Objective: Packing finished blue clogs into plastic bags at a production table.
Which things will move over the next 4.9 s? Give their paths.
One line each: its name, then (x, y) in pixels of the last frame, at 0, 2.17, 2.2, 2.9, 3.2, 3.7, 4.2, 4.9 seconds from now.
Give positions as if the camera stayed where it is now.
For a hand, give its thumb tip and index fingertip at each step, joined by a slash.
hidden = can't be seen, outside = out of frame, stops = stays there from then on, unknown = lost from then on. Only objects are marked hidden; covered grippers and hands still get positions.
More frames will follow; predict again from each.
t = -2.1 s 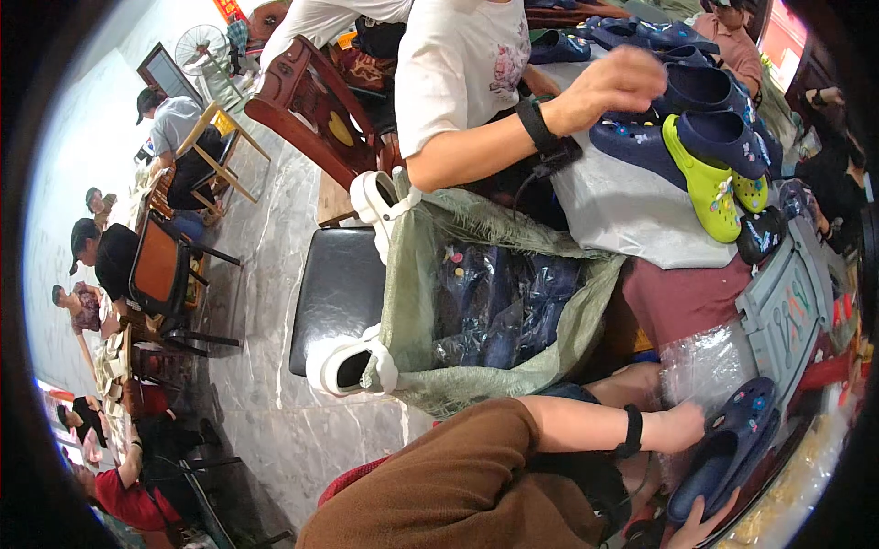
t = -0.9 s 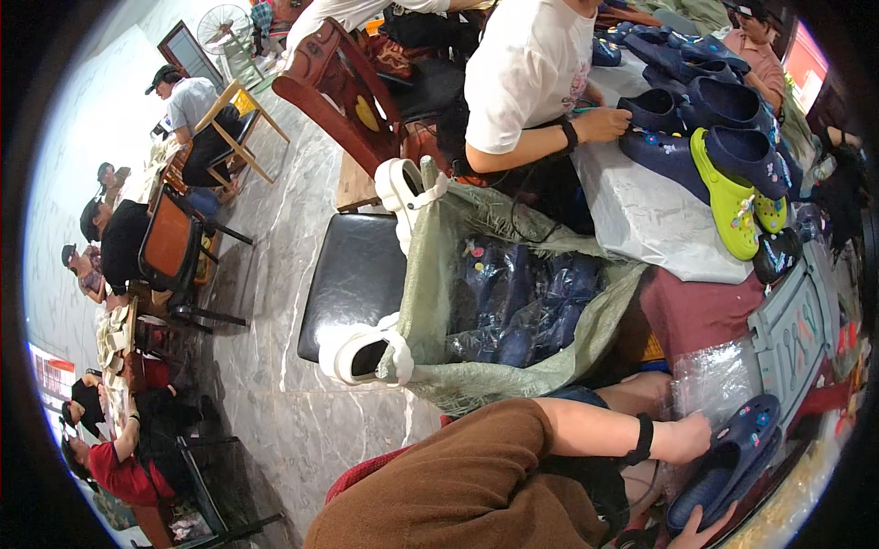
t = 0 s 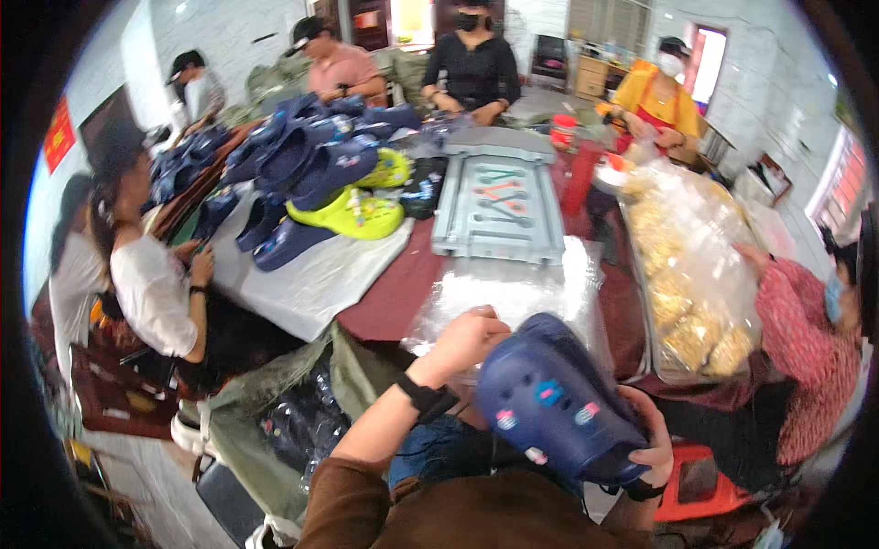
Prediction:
pair of navy clogs with charms: (560, 398) (597, 397) (596, 397) (540, 372) (545, 372) (564, 374) (548, 367) (523, 337)
clear plastic bag: (501, 305) (525, 311) (526, 311) (513, 296) (506, 296) (523, 296) (504, 290) (495, 289)
left hand: (506, 339)/(509, 336) (531, 337)/(542, 313) (531, 337)/(544, 318) (486, 344)/(474, 300) (502, 336)/(507, 312) (534, 362)/(566, 340) (521, 347)/(548, 328) (532, 370)/(561, 350)
right hand: (637, 457)/(622, 388) (619, 453)/(646, 399) (615, 452)/(643, 398) (562, 428)/(584, 374) (562, 436)/(584, 378) (575, 420)/(602, 379) (562, 431)/(580, 382) (545, 410)/(566, 368)

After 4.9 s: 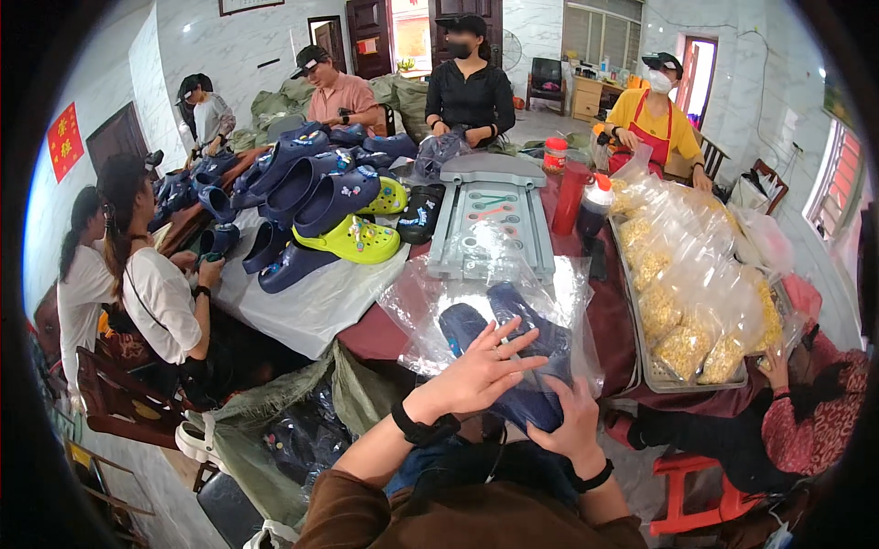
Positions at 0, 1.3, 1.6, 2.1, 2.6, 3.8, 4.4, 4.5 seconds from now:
pair of navy clogs with charms: (511, 350) (483, 323) (462, 334) (467, 318) stops
clear plastic bag: (481, 305) (462, 313) (455, 317) (463, 307) (465, 314) (459, 308) (459, 315) (460, 319)
left hand: (517, 379)/(545, 360) (448, 396)/(437, 362) (457, 413)/(420, 356) (465, 386)/(435, 340) (486, 397)/(447, 346) (487, 387)/(456, 342) stops
right hand: (534, 420)/(552, 378) (479, 378)/(516, 337) (476, 411)/(485, 359) (484, 408)/(492, 367) (513, 357)/(515, 341) (499, 319)/(520, 294) (491, 388)/(503, 355) (485, 391)/(505, 347)

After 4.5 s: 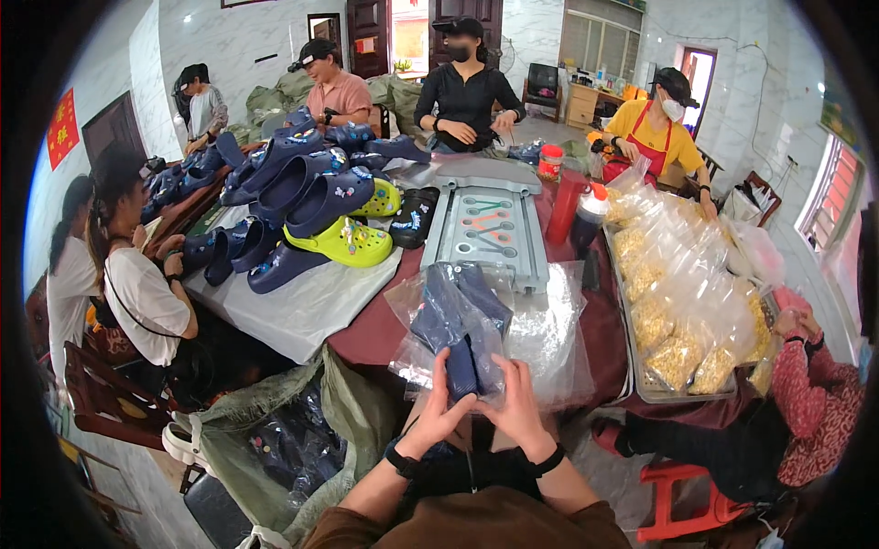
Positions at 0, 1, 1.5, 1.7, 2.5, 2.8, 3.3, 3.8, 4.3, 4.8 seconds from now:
pair of navy clogs with charms: (461, 327) (462, 323) (457, 327) (464, 331) (458, 327) (368, 343) (295, 425) (321, 423) stops
clear plastic bag: (453, 327) (455, 323) (455, 327) (458, 335) (453, 328) (365, 344) (295, 422) (320, 420) stops
left hand: (475, 398)/(443, 350) (445, 353)/(431, 300) (416, 342)/(407, 334) (448, 370)/(443, 355) (461, 396)/(432, 353) (348, 403)/(325, 364) (288, 458)/(267, 427) (332, 471)/(310, 446) (342, 468)/(316, 439) (325, 328)/(304, 297)
right hand: (477, 399)/(498, 356) (471, 394)/(475, 365) (478, 424)/(469, 399) (487, 402)/(495, 375) (476, 406)/(478, 371) (502, 402)/(514, 378) (504, 406)/(517, 375) stops

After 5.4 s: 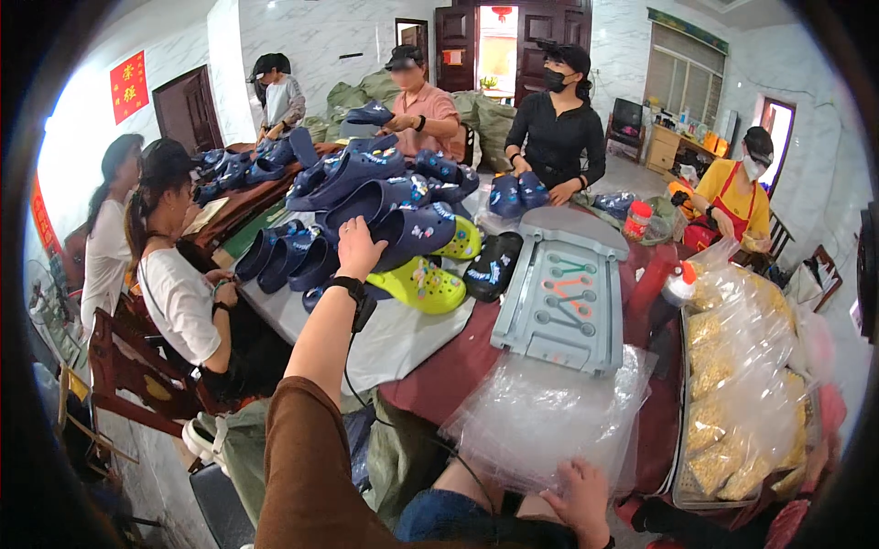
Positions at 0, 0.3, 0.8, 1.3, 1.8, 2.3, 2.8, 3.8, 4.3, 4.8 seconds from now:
pair of navy clogs with charms: (391, 222) (395, 232) (441, 282) (559, 411) (562, 432) (561, 430) (573, 429) (589, 431) (605, 443) (628, 445)
left hand: (384, 244)/(361, 218) (391, 242)/(372, 229) (437, 293)/(420, 291) (553, 422)/(528, 423) (534, 479)/(526, 451) (516, 455)/(515, 448) (541, 459)/(538, 436) (564, 493)/(566, 457) (494, 439)/(506, 412) (504, 439)/(514, 419)
right hand: (545, 496)/(564, 467) (547, 493)/(563, 466) (538, 495)/(560, 466) (553, 478)/(604, 433) (593, 460)/(612, 443) (600, 458)/(608, 443) (596, 460)/(618, 446) (546, 492)/(610, 456) (595, 496)/(638, 470) (640, 503)/(663, 481)

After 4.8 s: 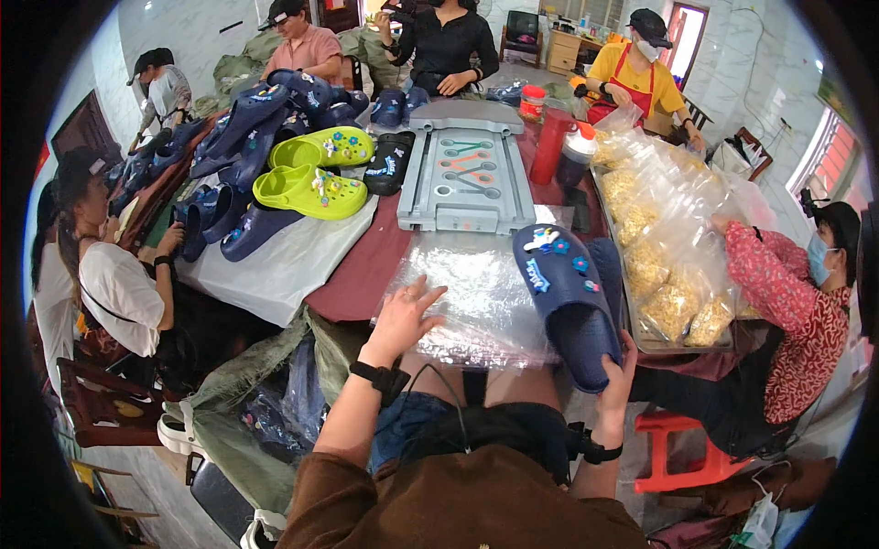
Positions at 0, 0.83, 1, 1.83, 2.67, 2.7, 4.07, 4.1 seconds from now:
pair of navy clogs with charms: (570, 299) (589, 302) (583, 304) (588, 303) (585, 299) (585, 299) (534, 360) (534, 361)
clear plastic bag: (474, 299) (470, 297) (442, 275) (473, 284) (393, 200) (386, 192) (451, 249) (451, 250)
left hand: (441, 320)/(445, 297) (405, 336)/(415, 321) (334, 301)/(342, 277) (460, 367)/(484, 342) (349, 277)/(351, 242) (332, 276)/(329, 235) (458, 326)/(463, 306) (458, 323)/(462, 305)
right hand: (604, 357)/(621, 331) (621, 370)/(625, 343) (617, 370)/(622, 344) (622, 371)/(628, 343) (620, 372)/(626, 342) (619, 372)/(626, 343) (598, 401)/(604, 356) (598, 402)/(605, 356)

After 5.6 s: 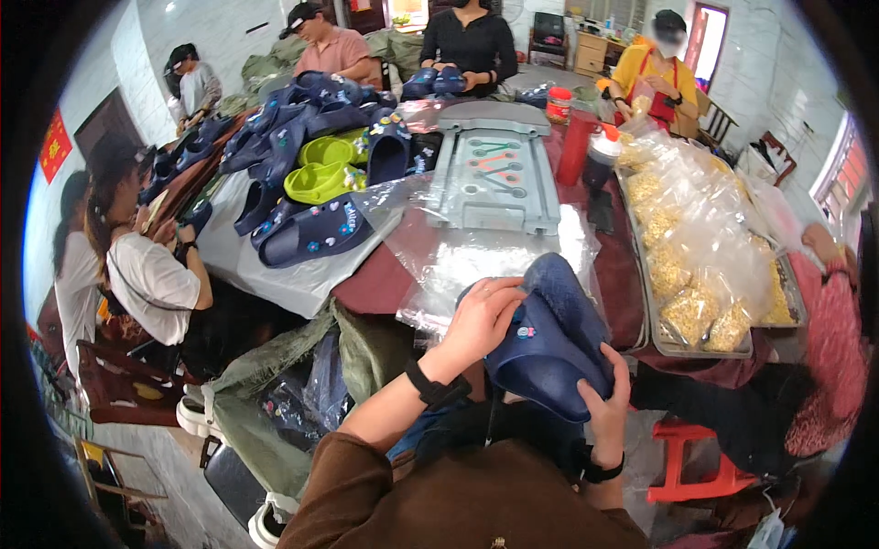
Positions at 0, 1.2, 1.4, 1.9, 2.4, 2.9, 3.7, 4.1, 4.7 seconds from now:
pair of navy clogs with charms: (543, 336) (546, 333) (539, 329) (538, 321) (538, 323) (526, 321) (505, 296) (456, 286) (448, 287)
clear plastic bag: (453, 247) (488, 226) (488, 227) (472, 227) (487, 236) (482, 247) (462, 266) (447, 257) (440, 259)
left hand: (516, 304)/(522, 295) (512, 308)/(522, 301) (513, 314)/(526, 306) (524, 315)/(534, 304) (539, 332)/(550, 318) (449, 303)/(447, 298) (484, 340)/(488, 335) (450, 344)/(422, 318) (468, 371)/(409, 312)
right hand: (579, 385)/(604, 348) (565, 387)/(596, 350) (559, 387)/(593, 351) (558, 396)/(586, 358) (557, 377)/(586, 347) (556, 374)/(586, 344) (514, 356)/(556, 315) (468, 361)/(481, 311) (512, 292)/(514, 294)

